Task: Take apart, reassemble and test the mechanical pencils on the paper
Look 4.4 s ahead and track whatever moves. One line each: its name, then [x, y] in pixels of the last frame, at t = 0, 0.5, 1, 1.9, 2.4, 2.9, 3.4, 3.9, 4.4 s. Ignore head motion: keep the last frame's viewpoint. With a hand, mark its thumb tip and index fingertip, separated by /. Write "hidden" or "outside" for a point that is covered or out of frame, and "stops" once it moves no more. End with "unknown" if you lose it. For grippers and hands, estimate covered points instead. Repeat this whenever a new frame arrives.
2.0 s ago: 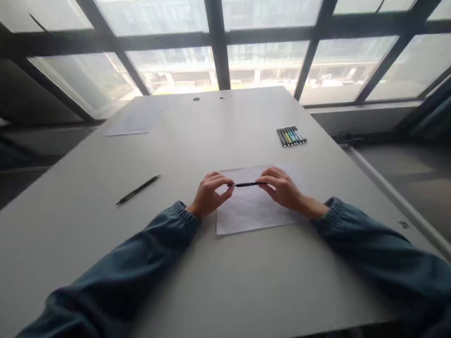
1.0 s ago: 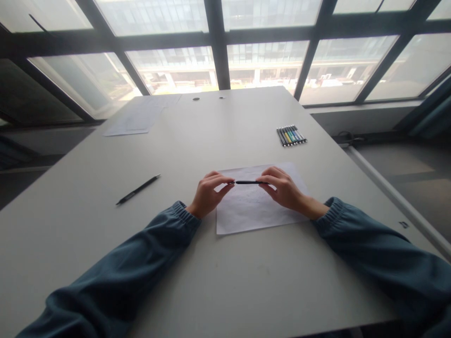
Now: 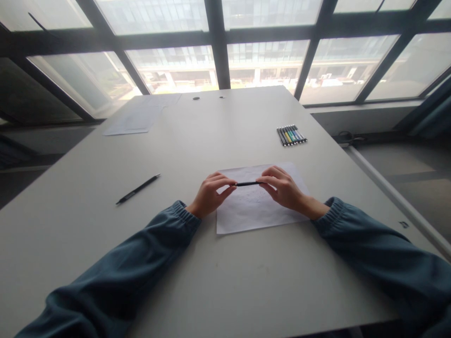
left hand: [237, 188]/[238, 185] [237, 189]/[238, 185] [236, 189]/[240, 185] [235, 185]/[232, 190] [236, 188]/[234, 187] [237, 189]/[236, 186] [238, 191]/[238, 189] [241, 195]/[239, 180] [235, 185]/[232, 193]

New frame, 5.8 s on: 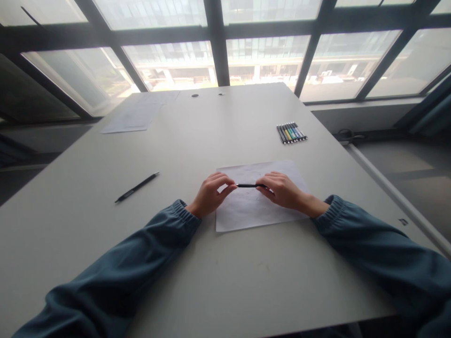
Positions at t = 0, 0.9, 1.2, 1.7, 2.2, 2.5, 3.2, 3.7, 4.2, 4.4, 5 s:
black mechanical pencil: [254, 186] [254, 186] [254, 186] [254, 186] [254, 188] [254, 188] [254, 176] [269, 168] [272, 173] [275, 176] [287, 176]
left hand: [238, 187]/[235, 188] [234, 184]/[231, 193] [238, 187]/[234, 190] [239, 190]/[237, 182] [239, 190]/[234, 194] [239, 191]/[237, 191] [234, 182]/[234, 184] [219, 171]/[227, 178] [221, 171]/[227, 179] stops
right hand: [258, 189]/[257, 188] [258, 189]/[257, 189] [258, 189]/[257, 189] [257, 189]/[257, 188] [258, 190]/[257, 191] [257, 192]/[256, 191] [263, 175]/[264, 173] [283, 153]/[279, 154] [282, 154]/[274, 156] [282, 155]/[275, 158] [292, 147]/[295, 158]

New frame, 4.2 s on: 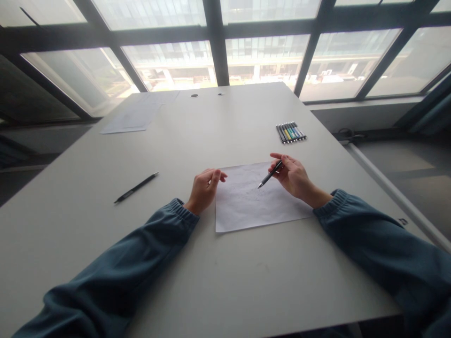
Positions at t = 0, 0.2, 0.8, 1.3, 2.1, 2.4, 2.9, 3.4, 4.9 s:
black mechanical pencil: [272, 173] [275, 175] [287, 175] [289, 179] [289, 160] [289, 159] [291, 163] [276, 169] [263, 182]
white sheet of paper: [259, 195] [259, 195] [259, 195] [259, 195] [262, 195] [264, 196] [267, 197] stops
left hand: [220, 171]/[227, 179] [221, 171]/[227, 180] [222, 172]/[227, 181] [227, 179]/[232, 175] [234, 190]/[240, 181] [235, 192]/[240, 182] [240, 203]/[245, 182] stops
right hand: [282, 154]/[274, 155] [282, 155]/[275, 157] [292, 147]/[294, 157] [288, 151]/[285, 154] [285, 153]/[286, 157] [286, 152]/[280, 154] [278, 157]/[276, 160] [254, 173]/[260, 179] [247, 191]/[254, 191]

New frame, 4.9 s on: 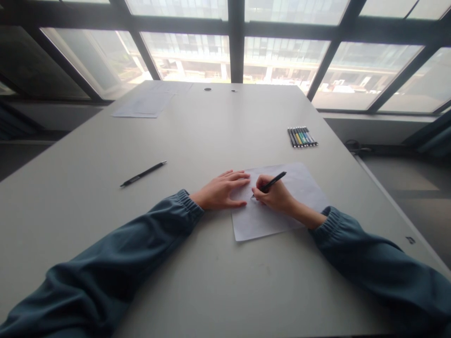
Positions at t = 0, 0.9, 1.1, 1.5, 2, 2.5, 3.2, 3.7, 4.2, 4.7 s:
black mechanical pencil: [270, 184] [280, 178] [282, 175] [274, 179] [269, 171] [263, 167] [253, 167] [277, 148] [287, 141] [286, 137]
left hand: [246, 205]/[254, 182] [245, 205]/[254, 182] [246, 201]/[253, 177] [250, 181]/[247, 184] [246, 179]/[246, 177] [240, 174]/[240, 171] [231, 166]/[230, 160] [237, 173]/[238, 164] [243, 184]/[245, 178] [241, 183]/[245, 179]
right hand: [252, 190]/[259, 192] [257, 178]/[265, 182] [269, 171]/[265, 175] [263, 178]/[262, 179] [288, 157]/[269, 167] [277, 163]/[272, 168] [266, 175]/[264, 179] [284, 163]/[283, 167] [291, 153]/[291, 153] [290, 148]/[291, 147]

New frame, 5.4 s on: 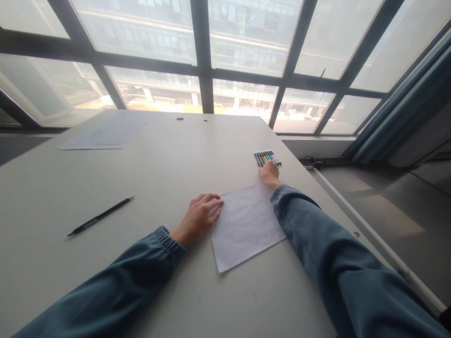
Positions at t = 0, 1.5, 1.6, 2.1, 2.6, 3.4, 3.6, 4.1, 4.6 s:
black mechanical pencil: [101, 216] [101, 216] [101, 216] [101, 216] [101, 216] [133, 204] [142, 201] [168, 192] [228, 192]
left hand: [220, 209]/[225, 204] [220, 209]/[224, 204] [219, 210]/[224, 204] [216, 207]/[223, 203] [215, 208]/[222, 203] [147, 198]/[148, 187] [129, 205]/[134, 198] [172, 179]/[174, 175] [209, 195]/[206, 189]
right hand: [262, 169]/[263, 169] [261, 168]/[263, 168] [260, 167]/[263, 167] [240, 194]/[246, 204] [240, 198]/[245, 206] [240, 201]/[245, 208] [241, 201]/[245, 208] [240, 201]/[244, 207] [251, 190]/[246, 188]

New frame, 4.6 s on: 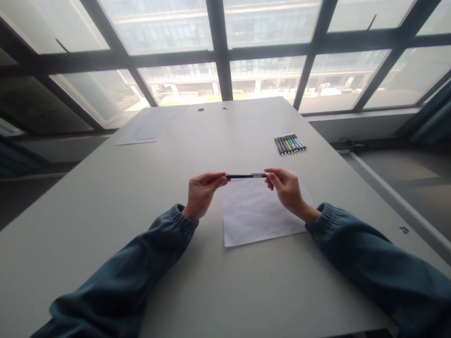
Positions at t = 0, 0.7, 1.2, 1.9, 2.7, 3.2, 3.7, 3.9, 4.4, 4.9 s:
black mechanical pencil: [245, 176] [252, 182] stops
left hand: [227, 179]/[225, 174] [233, 187]/[232, 183] [233, 187]/[233, 184] [233, 187]/[233, 184] [232, 186]/[232, 185] [232, 186]/[232, 185] [232, 186]/[232, 188] [232, 186]/[232, 189] stops
right hand: [270, 174]/[264, 173] [271, 181]/[272, 181] [272, 181]/[272, 181] [272, 180]/[272, 181] [273, 180]/[273, 184] [273, 179]/[273, 185] [273, 179]/[273, 186] stops

